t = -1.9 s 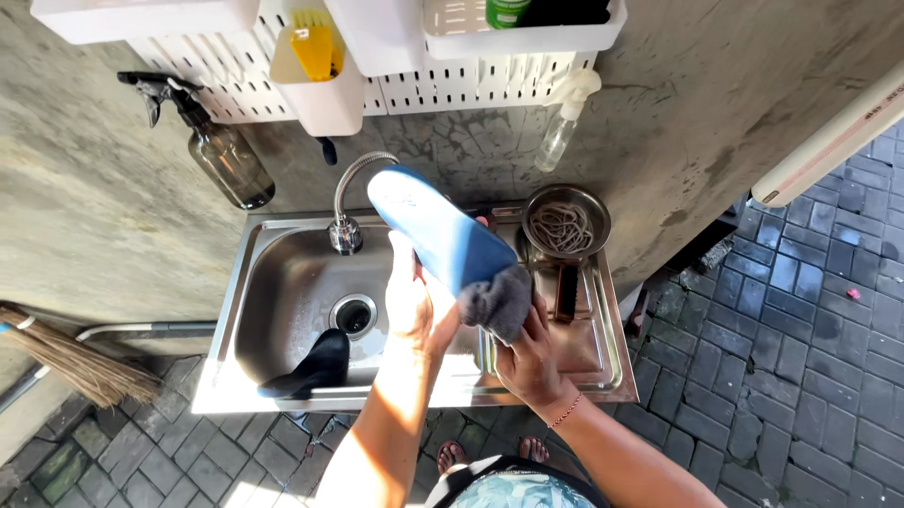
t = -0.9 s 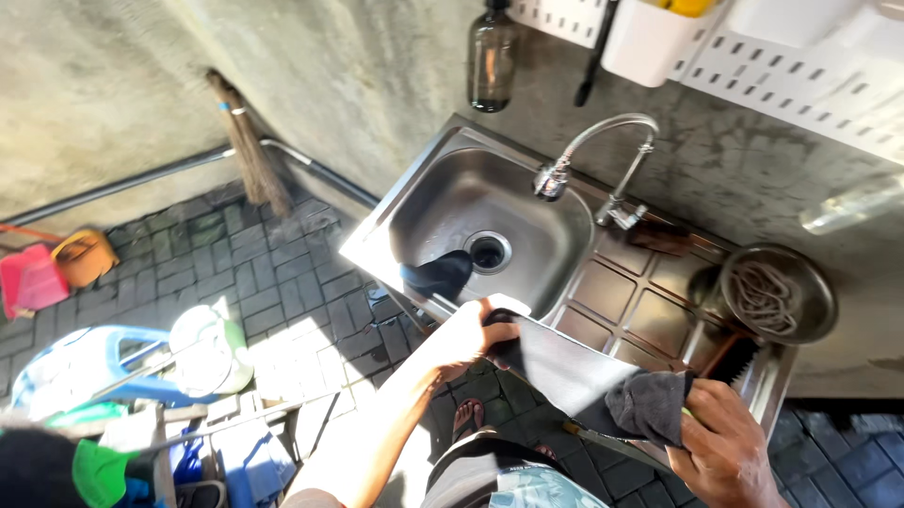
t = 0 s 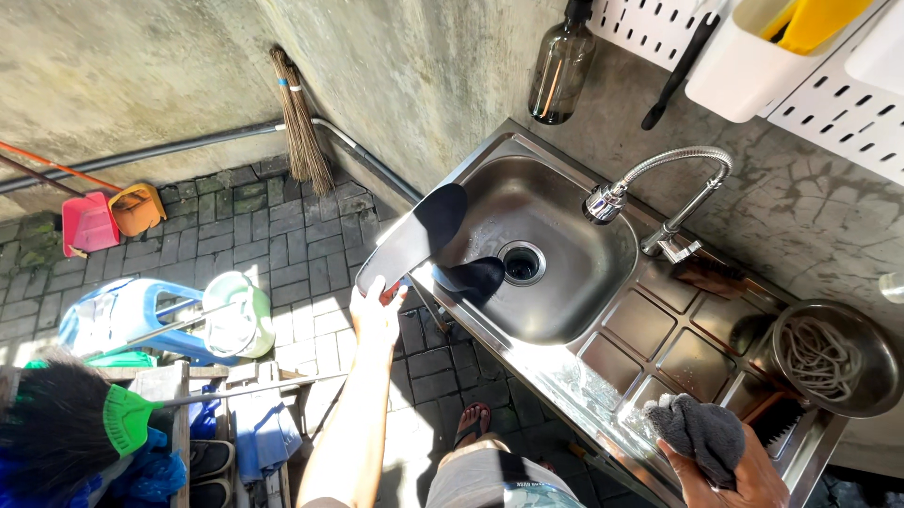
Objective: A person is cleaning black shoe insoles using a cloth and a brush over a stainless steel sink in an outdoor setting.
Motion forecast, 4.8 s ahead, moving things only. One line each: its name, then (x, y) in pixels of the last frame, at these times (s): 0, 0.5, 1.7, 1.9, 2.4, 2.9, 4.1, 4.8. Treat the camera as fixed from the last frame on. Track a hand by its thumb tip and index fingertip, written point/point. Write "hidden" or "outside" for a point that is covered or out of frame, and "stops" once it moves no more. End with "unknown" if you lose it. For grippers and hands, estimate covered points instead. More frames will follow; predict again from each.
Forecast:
dark gray and yellow cloth: (701, 435) (715, 447) (765, 458) (733, 398) (844, 440) (802, 359) (827, 332) (620, 339)
left hand: (379, 278)/(372, 274) (371, 275)/(366, 266) (467, 314)/(458, 288) (688, 465)/(705, 341) (767, 373)/(784, 350) (810, 269)/(788, 264) (772, 383)/(786, 271) (643, 351)/(671, 345)
right hand: (659, 436)/(693, 412) (673, 448)/(710, 418) (811, 471)/(776, 423) (805, 423)/(753, 364) outside outside (848, 318)/(877, 301) (685, 393)/(696, 367)

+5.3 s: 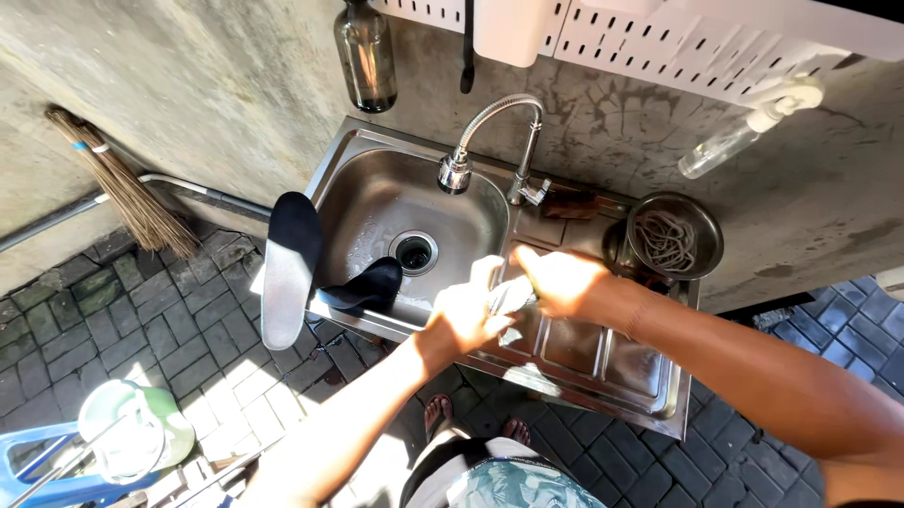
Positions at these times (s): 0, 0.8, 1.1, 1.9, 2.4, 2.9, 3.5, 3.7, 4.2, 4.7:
dark gray and yellow cloth: (510, 294) (485, 277) (467, 283) (473, 277) (470, 249) (472, 240) (470, 259) (482, 259) (560, 236) (613, 268)
left hand: (522, 329)/(510, 303) (489, 286)/(477, 265) (476, 285)/(488, 288) (475, 287)/(457, 267) (451, 243)/(452, 227) (451, 231)/(455, 215) (468, 278)/(458, 264) (461, 272)/(464, 264) (547, 248)/(541, 221) (606, 217)/(615, 210)
right hand: (532, 305)/(512, 275) (488, 285)/(479, 260) (493, 268)/(491, 231) (463, 255)/(468, 245) (452, 266)/(461, 263) (445, 256)/(463, 251) (468, 233)/(476, 239) (501, 225)/(497, 226) (579, 248)/(604, 233) (650, 233)/(651, 225)

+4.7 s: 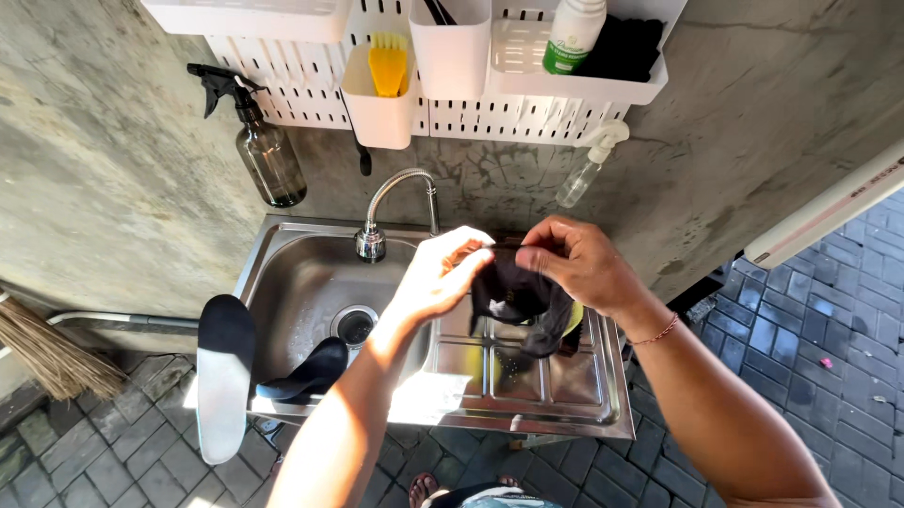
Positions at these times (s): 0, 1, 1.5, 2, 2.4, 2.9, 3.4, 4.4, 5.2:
black insole: (309, 374) (309, 374) (317, 369) (322, 354) (464, 346) (505, 344) (516, 360) stops
dark gray and yellow cloth: (523, 296) (506, 195) (503, 185) stops
small wooden scrub brush: (484, 252) (484, 252) (484, 252) (484, 252) (484, 252) (481, 264) (482, 316) (509, 299) (530, 310)
clear spray bottle with white trigger: (586, 169) (586, 169) (586, 169) (586, 169) (586, 169) (586, 169) (586, 169) (581, 352) (590, 329)
left hand: (489, 254)/(495, 246) (497, 267)/(490, 245) (334, 386)/(313, 364) (331, 376)/(317, 358) (456, 386)/(450, 354) (532, 402)/(502, 360) (477, 305)/(475, 305) (504, 275)/(519, 283) (528, 283)/(541, 295)
right hand: (523, 258)/(524, 252) (522, 192)/(514, 187) (574, 307)/(574, 295) (561, 340)/(591, 317) (510, 291)/(507, 268) (496, 274)/(495, 252) (525, 279)/(543, 250) (549, 338)/(546, 337) (556, 300)/(566, 299)

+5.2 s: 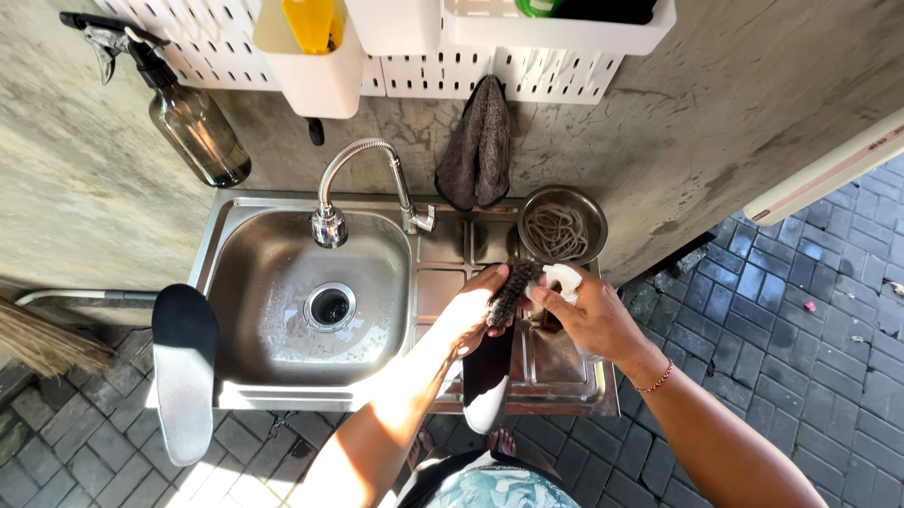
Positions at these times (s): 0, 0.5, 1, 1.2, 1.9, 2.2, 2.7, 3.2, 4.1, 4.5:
black insole: (486, 367) (486, 367) (486, 367) (486, 367) (493, 338) (484, 330) (470, 330) (468, 329) (466, 341) (468, 334)
small wooden scrub brush: (510, 294) (490, 314) (482, 317) (498, 298) (564, 218) (561, 218) (480, 302) (480, 308) (491, 281) (445, 340)
clear spray bottle with white trigger: (575, 313) (599, 139) (582, 136) stops
left hand: (507, 267)/(521, 278) (485, 291)/(499, 300) (475, 296)/(487, 303) (489, 276)/(496, 285) (496, 415)/(488, 386) (478, 413)/(479, 410) (459, 419)/(466, 391) (459, 422)/(466, 394) (465, 427)/(460, 382) (445, 422)/(457, 384)
right hand: (537, 288)/(548, 285) (604, 103)/(627, 95) (593, 131)/(620, 126) (549, 253)/(535, 255) (556, 229)/(569, 207) (550, 234)/(564, 217) (493, 320)/(475, 312) (488, 336)/(472, 311) (495, 302)/(482, 290) (460, 335)/(453, 338)

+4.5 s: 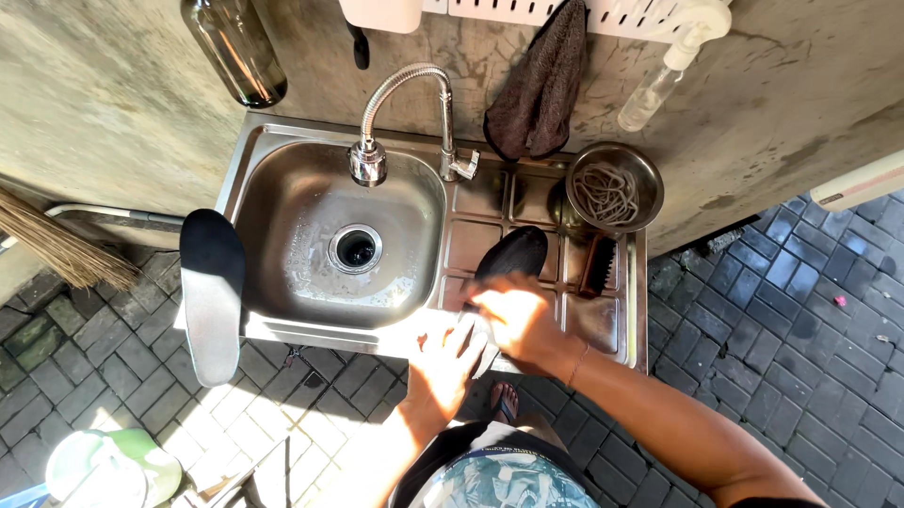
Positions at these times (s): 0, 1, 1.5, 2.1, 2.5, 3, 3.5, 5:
small wooden scrub brush: (475, 292) (473, 290) (554, 239) (521, 283) (533, 219) (465, 294) (535, 220) hidden
right hand: (492, 289)/(485, 291) (505, 275)/(501, 265) (554, 263)/(551, 229) (540, 303)/(525, 297) (517, 256)/(516, 250) (484, 289)/(473, 296) (543, 238)/(534, 220) (540, 337)/(533, 345)

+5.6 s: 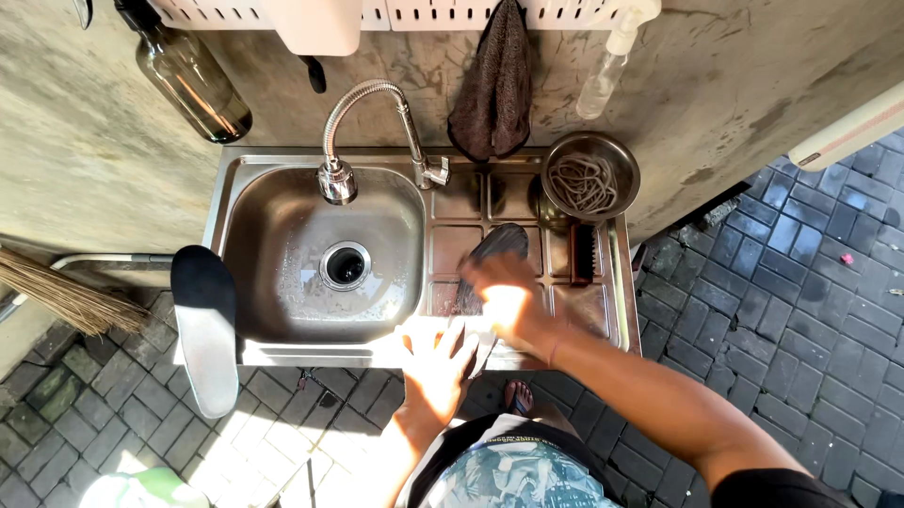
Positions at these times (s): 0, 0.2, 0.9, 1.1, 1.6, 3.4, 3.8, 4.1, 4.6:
small wooden scrub brush: (472, 268) (510, 223) (505, 228) (459, 311) (532, 240) hidden hidden hidden (515, 257)
right hand: (502, 285)/(480, 275) (514, 264)/(503, 258) (522, 258)/(498, 246) (474, 295)/(468, 306) (535, 270)/(525, 264) (514, 286)/(497, 291) (458, 320)/(456, 303) (461, 312)/(446, 300) (528, 281)/(508, 270)

